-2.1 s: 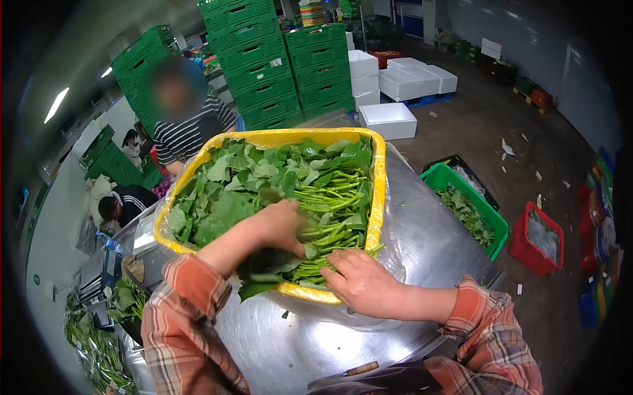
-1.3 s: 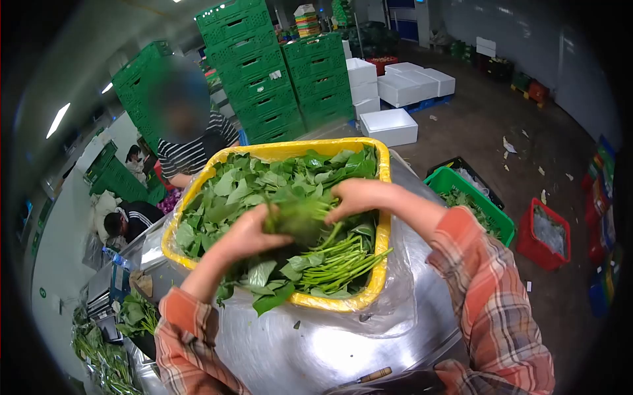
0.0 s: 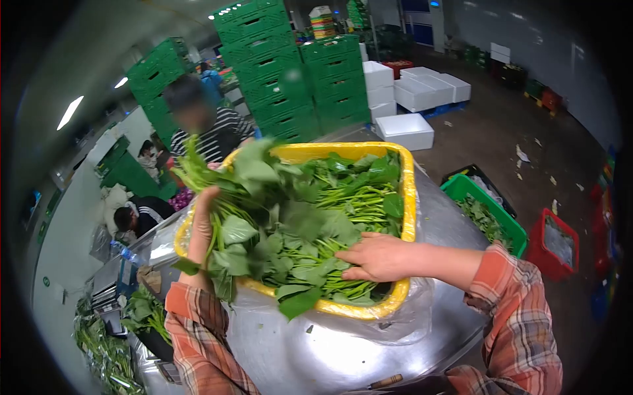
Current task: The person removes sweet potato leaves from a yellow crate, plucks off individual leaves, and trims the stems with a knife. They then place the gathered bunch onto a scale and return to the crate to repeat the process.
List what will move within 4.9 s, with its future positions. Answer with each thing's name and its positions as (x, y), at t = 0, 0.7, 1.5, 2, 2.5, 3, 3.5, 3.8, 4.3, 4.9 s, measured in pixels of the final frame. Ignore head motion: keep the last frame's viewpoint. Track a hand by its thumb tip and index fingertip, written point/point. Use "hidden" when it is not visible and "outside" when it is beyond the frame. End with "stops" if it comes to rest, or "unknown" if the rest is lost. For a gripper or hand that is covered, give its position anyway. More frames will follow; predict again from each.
bunch of sweet potato greens: (242, 202) outside (242, 394) outside outside outside outside outside outside outside
curved knife with wooden handle: (374, 385) (374, 385) (374, 385) (374, 385) (352, 376) (357, 344) (336, 348) outside stops
yellow plastic-lined crate of greens: (307, 225) (307, 225) (302, 246) (299, 222) stops
left hand: (214, 187)/(227, 181) outside/(261, 386) outside outside outside/(256, 388) outside outside outside/(296, 391) outside outside
right hand: (348, 280)/(341, 254) outside/(231, 361) (304, 325)/(279, 319) (356, 365)/(357, 350) (362, 383)/(364, 374) (364, 345)/(367, 335) (346, 346)/(349, 337) outside/(303, 381) (328, 393)/(329, 379) outside

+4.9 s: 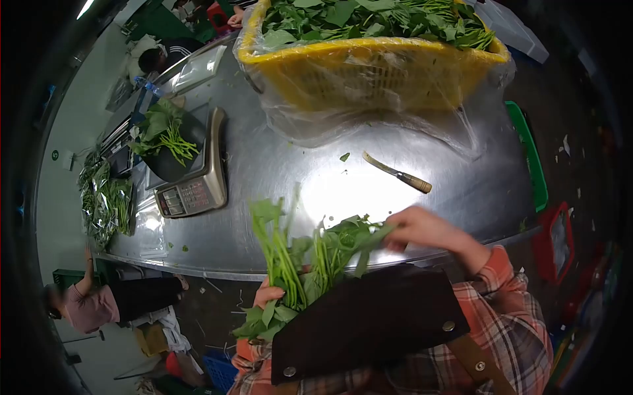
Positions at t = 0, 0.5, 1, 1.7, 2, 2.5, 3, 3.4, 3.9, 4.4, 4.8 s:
bunch of sweet potato greens: (302, 276) (293, 281) (308, 272) (310, 285) (316, 281) (324, 281) (323, 281) (317, 278) (309, 281) (323, 273) (326, 286)
handful of plucked leaves and stalks: (374, 240) (373, 228) (373, 213) (439, 143) (416, 134) (413, 143) (420, 181) (419, 163) (429, 145) (379, 219) (430, 174)
left hand: (281, 294)/(297, 260) (265, 314)/(290, 273) (282, 296)/(303, 259) (305, 303)/(325, 273) (306, 302)/(329, 269) (308, 305)/(334, 264) (303, 303)/(325, 264) (293, 289)/(323, 254) (275, 305)/(315, 270) (295, 308)/(315, 265) (299, 313)/(317, 278)
right hand: (385, 236)/(383, 242) (354, 243)/(344, 229) (362, 207)/(348, 199) (441, 102)/(443, 114) (402, 110)/(385, 112) (396, 160)/(392, 158) (401, 195)/(395, 189) (399, 181)/(379, 172) (435, 137)/(435, 135) (362, 215)/(354, 224) (414, 163)/(409, 159)

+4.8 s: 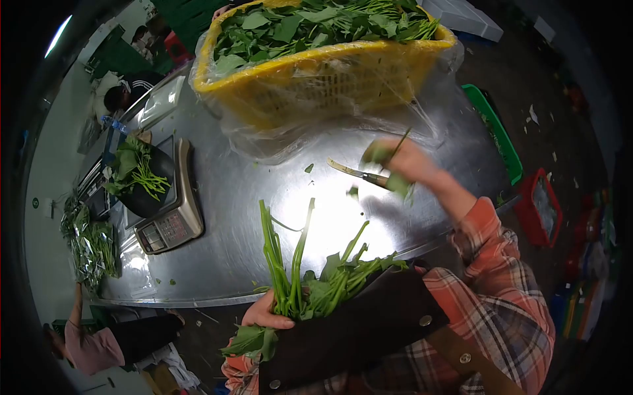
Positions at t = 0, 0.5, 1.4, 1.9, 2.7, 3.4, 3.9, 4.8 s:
bunch of sweet potato greens: (309, 294) (299, 290) (308, 282) (295, 293) (278, 300) (283, 296) (266, 301) (272, 298)
handful of plucked leaves and stalks: (389, 168) (352, 220) (349, 208) (385, 131) (308, 219) (343, 186) (373, 185) (373, 185)
left hand: (287, 324)/(299, 288) (276, 315)/(291, 280) (292, 308)/(312, 274) (274, 303)/(296, 264) (241, 311)/(257, 270) (262, 328)/(271, 285) (261, 323)/(264, 277) (253, 325)/(260, 281)
right hand: (371, 160)/(366, 157) (345, 241)/(334, 240) (316, 213)/(297, 209) (358, 119)/(358, 123) (280, 218)/(281, 222) (316, 140)/(321, 150) (295, 269)/(285, 252) (298, 237)/(292, 226)

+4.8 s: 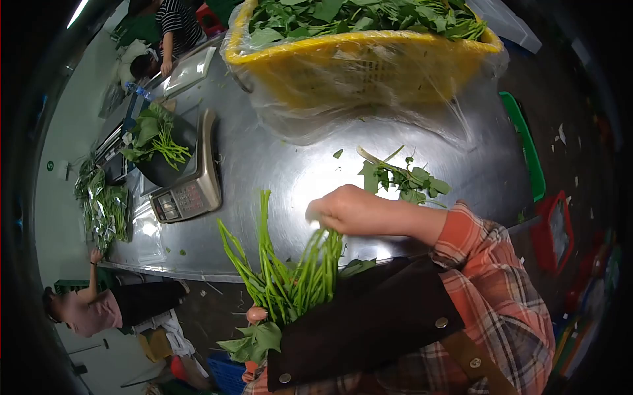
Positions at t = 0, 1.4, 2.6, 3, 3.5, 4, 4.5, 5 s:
bunch of sweet potato greens: (285, 286) (303, 253) (307, 187) (298, 194) (294, 212) (323, 185) (280, 201) (288, 207)
left hand: (260, 312)/(274, 266) (283, 223)/(299, 219) (323, 228)/(344, 229) (333, 231)/(338, 219) (328, 237)/(341, 233) (351, 252)/(354, 242) (313, 234)/(326, 226) (310, 244)/(318, 239)
right hand: (321, 228)/(315, 215) (385, 284)/(370, 279) (336, 231)/(327, 243) (340, 207)/(348, 209) (336, 242)/(337, 242) (328, 213)/(314, 215) (325, 215)/(325, 206) (324, 227)/(327, 232)

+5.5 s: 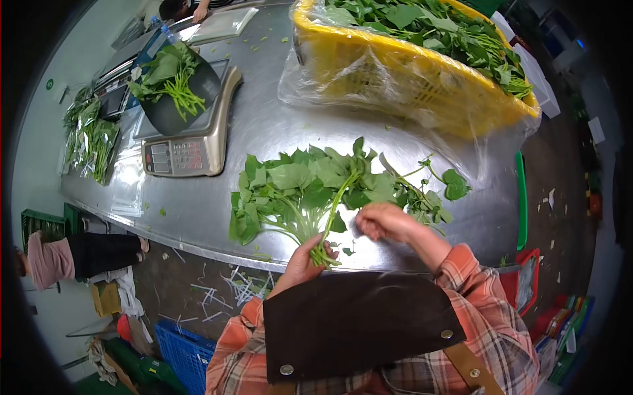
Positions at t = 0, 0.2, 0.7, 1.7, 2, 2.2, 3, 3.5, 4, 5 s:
bunch of sweet potato greens: (302, 196) (302, 193) (305, 190) (295, 197) (294, 194) (291, 191) (297, 198) (294, 193) (283, 191) (294, 194)
left hand: (319, 235)/(323, 238) (321, 237)/(328, 238) (321, 237)/(326, 234) (322, 240)/(328, 240) (315, 235)/(320, 233) (304, 235)/(311, 227) (316, 235)/(323, 234) (303, 231)/(315, 224) (308, 232)/(311, 224) (327, 245)/(334, 246)
right hand: (362, 212)/(359, 221) (369, 211)/(365, 218) (338, 209)/(350, 219) (327, 233)/(334, 233) (331, 266)/(332, 261) (352, 232)/(352, 229) (334, 239)/(334, 243) (342, 266)/(337, 233) (369, 269)/(363, 255) (335, 215)/(336, 205)

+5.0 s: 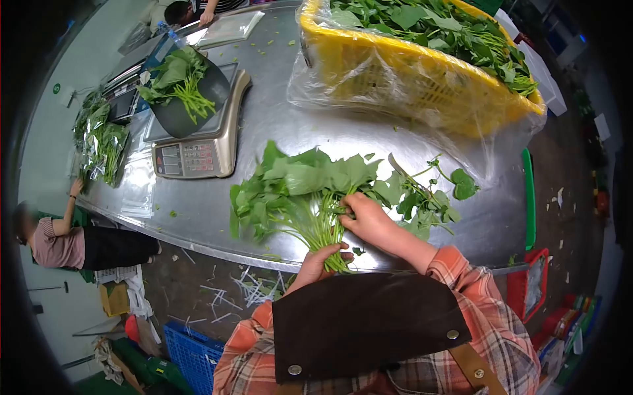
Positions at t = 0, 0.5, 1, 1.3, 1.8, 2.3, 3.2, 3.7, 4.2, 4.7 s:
bunch of sweet potato greens: (305, 195) (308, 190) (308, 201) (306, 199) (293, 186) (284, 199) (305, 190) (311, 189) (295, 198) (351, 188)
single sweet potato leaf: hidden hidden hidden hidden hidden hidden hidden (328, 293) (405, 203) (417, 132)
left hand: (337, 245)/(344, 245) (344, 245)/(348, 245) (319, 235)/(335, 233) (330, 237)/(338, 240) (310, 231)/(315, 219) (308, 228)/(310, 228) (338, 251)/(341, 242) (321, 243)/(336, 240) (308, 238)/(316, 243) (327, 245)/(319, 224)
right hand: (345, 215)/(345, 205) (328, 219)/(330, 207) (350, 254)/(342, 246) (354, 268)/(351, 264) (356, 246)/(357, 248) (354, 229)/(351, 228) (324, 248)/(324, 249) (326, 251)/(324, 248) (378, 233)/(365, 219) (340, 223)/(329, 228)

